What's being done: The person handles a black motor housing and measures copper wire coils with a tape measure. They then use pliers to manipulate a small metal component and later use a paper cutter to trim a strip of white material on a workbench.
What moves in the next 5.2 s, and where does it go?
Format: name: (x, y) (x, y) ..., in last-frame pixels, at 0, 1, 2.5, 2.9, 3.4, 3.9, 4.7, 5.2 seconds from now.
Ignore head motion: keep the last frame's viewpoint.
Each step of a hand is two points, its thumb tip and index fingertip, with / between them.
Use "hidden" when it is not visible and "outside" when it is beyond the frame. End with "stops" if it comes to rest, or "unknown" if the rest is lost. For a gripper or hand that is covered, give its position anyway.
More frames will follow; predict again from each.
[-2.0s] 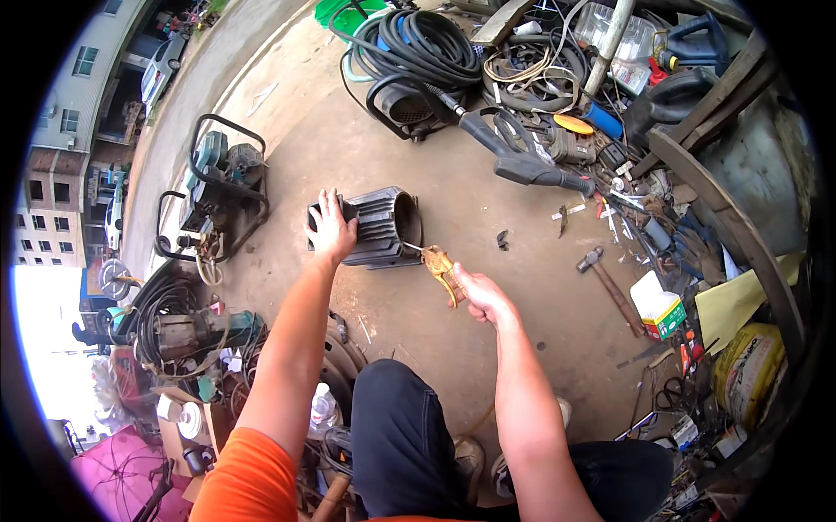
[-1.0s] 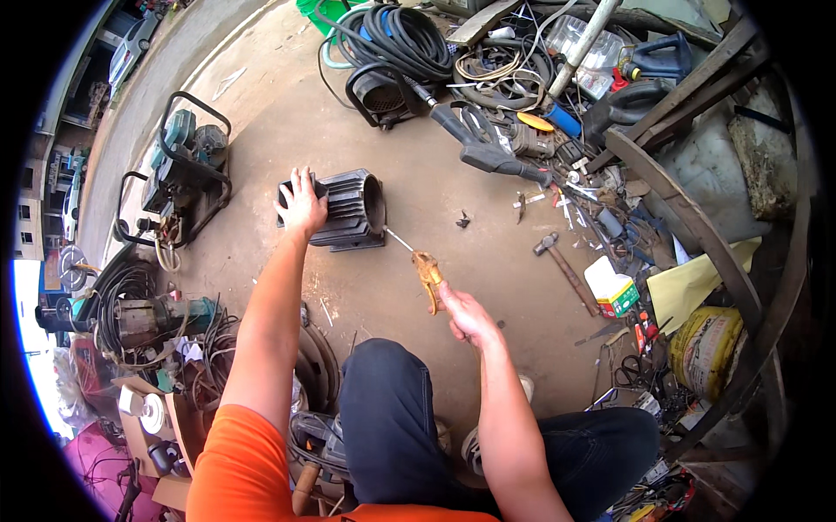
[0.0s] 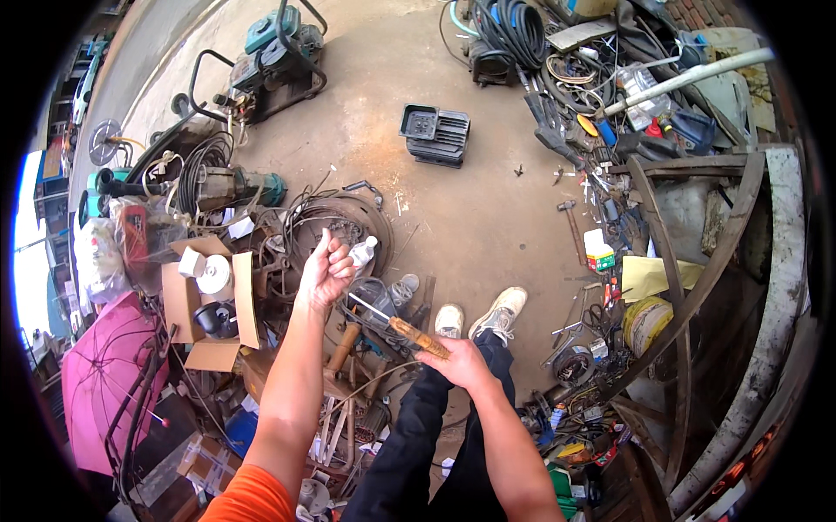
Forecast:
yellow air blow gun with hose: (415, 335) (271, 428) hidden hidden hidden (272, 384) (364, 301) (455, 129)
left hand: (321, 229)/(329, 249) (261, 462)/(265, 473) (430, 171)/(432, 186) (373, 271)/(375, 277) (355, 428)/(351, 431) (284, 385)/(271, 388) (351, 332)/(380, 322) (473, 308)/(473, 320)
right hand: (418, 357)/(426, 340) (508, 345)/(516, 355) (452, 135)/(457, 135) (474, 184)/(481, 184) (470, 190)/(477, 192) (611, 291)/(622, 285) (381, 330)/(386, 326) (459, 137)/(474, 137)

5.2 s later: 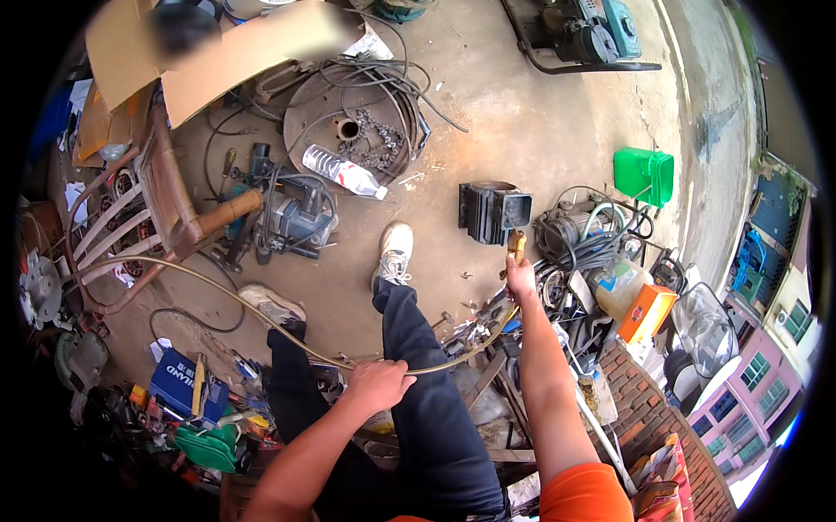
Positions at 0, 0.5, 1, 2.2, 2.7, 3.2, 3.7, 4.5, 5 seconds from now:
yellow air blow gun with hose: (516, 247) (523, 243) (539, 235) (347, 380) (241, 264) (223, 332) (169, 278) hidden hidden
left hand: (413, 381)/(396, 378) (435, 383)/(427, 380) (446, 379)/(445, 372) (229, 289)/(244, 306) (249, 335)/(248, 324) (237, 356)/(241, 345) (179, 303)/(171, 300) (309, 317)/(283, 289) (490, 220)/(471, 218)
right hand: (511, 254)/(510, 264) (517, 253)/(519, 266) (533, 244)/(537, 255) (355, 410)/(362, 402) (247, 285)/(251, 289) (246, 352)/(247, 343) (367, 289)/(368, 297) (521, 212)/(532, 210) (509, 207)/(511, 209)

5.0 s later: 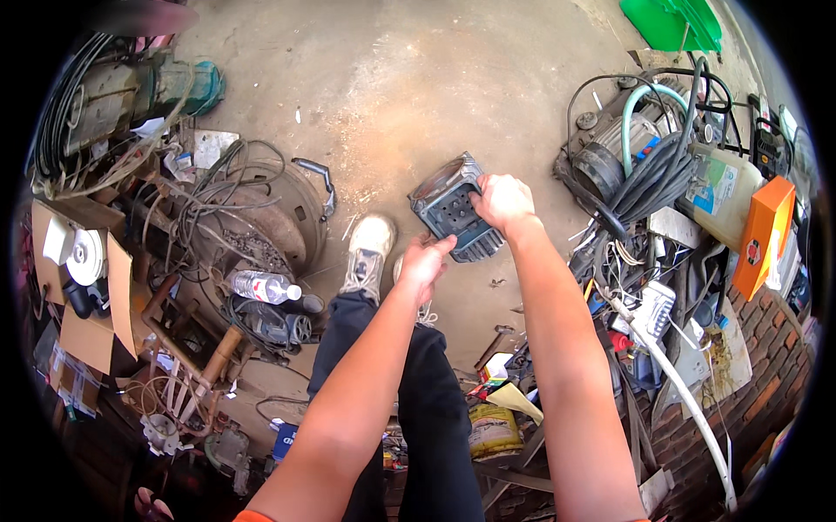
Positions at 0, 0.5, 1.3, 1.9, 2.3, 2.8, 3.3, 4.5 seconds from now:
black finned motor housing: (457, 209) (465, 221) (461, 475) outside outside outside outside outside
left hand: (451, 236)/(437, 235) (435, 265)/(436, 251) outside outside outside outside outside outside
right hand: (475, 196)/(484, 194) (474, 242)/(467, 242) outside outside outside outside outside (308, 508)/(306, 503)

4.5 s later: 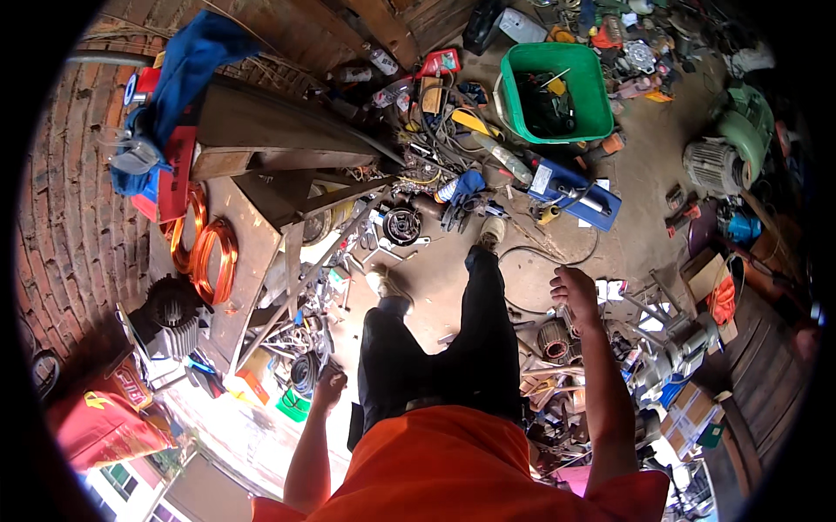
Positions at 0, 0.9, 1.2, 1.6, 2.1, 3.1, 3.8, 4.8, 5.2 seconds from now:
yellow tape measure: (556, 86) (556, 86) hidden hidden hidden (328, 370) (192, 261) hidden hidden
left hand: (344, 377)/(343, 375) (391, 359)/(387, 359) (404, 330)/(404, 331) (410, 305)/(407, 309) (427, 320)/(427, 323) (271, 382)/(267, 374) (131, 321)/(123, 302) stops
right hand: (564, 268)/(557, 275) (556, 106)/(563, 104) (564, 92)/(569, 93) (560, 95)/(566, 93) (573, 86)/(580, 85) (335, 377)/(321, 354) (194, 267)/(197, 253) (187, 283)/(190, 280) (187, 274)/(192, 271)

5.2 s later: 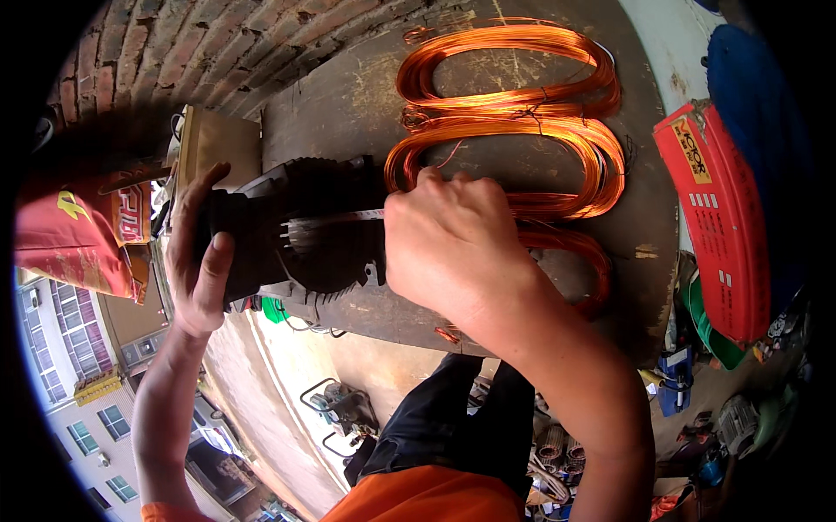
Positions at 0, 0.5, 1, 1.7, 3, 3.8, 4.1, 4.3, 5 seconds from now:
yellow tape measure: hidden (434, 215) (438, 212) (439, 211) (440, 211) (490, 413) (511, 443) (543, 415) (481, 299)
left hand: (224, 239)/(214, 168) (241, 231)/(224, 166) unknown
right hand: (423, 238)/(425, 232) (435, 226)/(438, 203) (438, 227)/(428, 188) (438, 228)/(427, 189) (435, 227)/(424, 189) (479, 417)/(493, 383) (502, 438)/(522, 414) (524, 412)/(545, 378) (399, 233)/(401, 239)

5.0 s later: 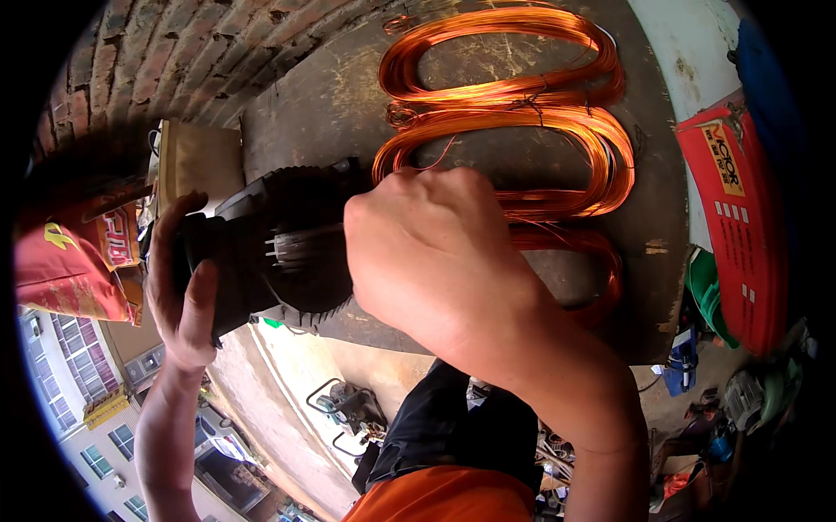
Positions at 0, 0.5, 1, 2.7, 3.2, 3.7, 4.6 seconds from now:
black finned motor housing: (272, 251) (240, 261) (222, 273) hidden hidden hidden (230, 283)
yellow tape measure: (484, 312) (427, 224) (438, 223) (441, 223) (440, 224) (442, 223) (521, 248)
right hand: (390, 247)/(392, 251) (424, 231)/(428, 211) (425, 227)/(427, 198) (427, 228)/(427, 194) (427, 227)/(428, 194) (428, 227)/(428, 194) (514, 257)/(501, 193)

